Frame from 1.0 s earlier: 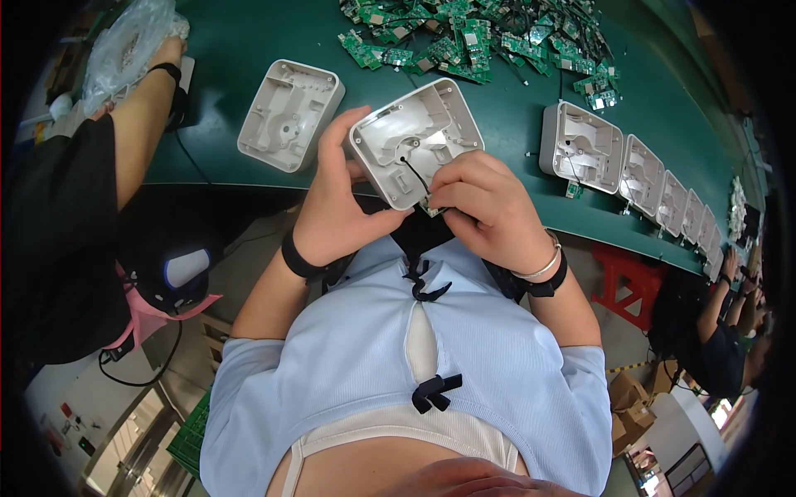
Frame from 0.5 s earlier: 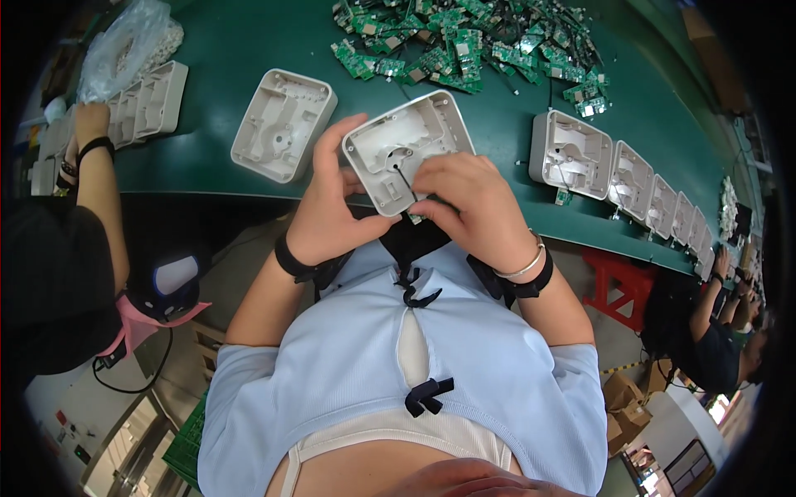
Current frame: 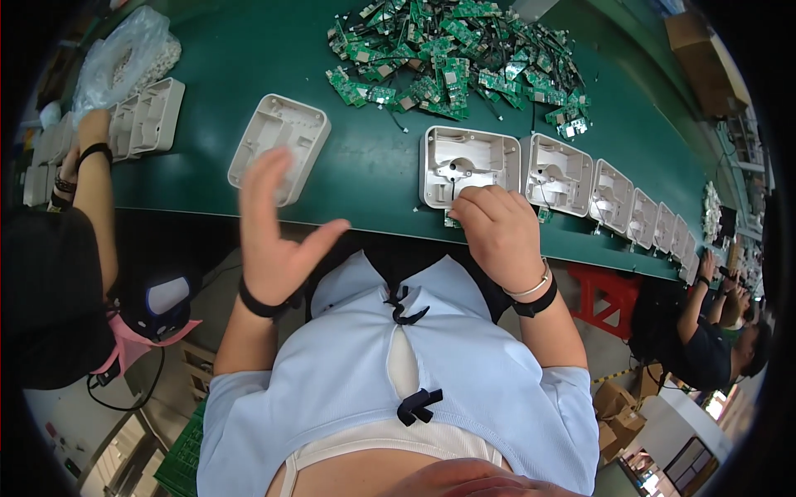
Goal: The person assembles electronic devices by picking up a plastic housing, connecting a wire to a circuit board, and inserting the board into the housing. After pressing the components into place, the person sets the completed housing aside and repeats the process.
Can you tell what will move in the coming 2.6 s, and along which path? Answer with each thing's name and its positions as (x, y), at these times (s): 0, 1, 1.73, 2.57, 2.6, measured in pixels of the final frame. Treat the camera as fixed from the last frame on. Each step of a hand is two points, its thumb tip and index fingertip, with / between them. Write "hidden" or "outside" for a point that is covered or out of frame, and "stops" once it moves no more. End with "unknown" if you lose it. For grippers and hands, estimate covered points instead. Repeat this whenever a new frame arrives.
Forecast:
white plastic housing: (280, 147) (318, 173) (317, 180) stops
green circuit board with black wire: hidden (539, 18) (366, 149) stops
left hand: (340, 227)/(288, 149) (323, 229)/(257, 173) (344, 234)/(270, 173) (338, 238)/(272, 175) (337, 238)/(272, 175)
right hand: (458, 220)/(454, 210) (540, 16)/(524, 8) (339, 198)/(337, 189) (354, 203)/(346, 192) (359, 199)/(351, 186)

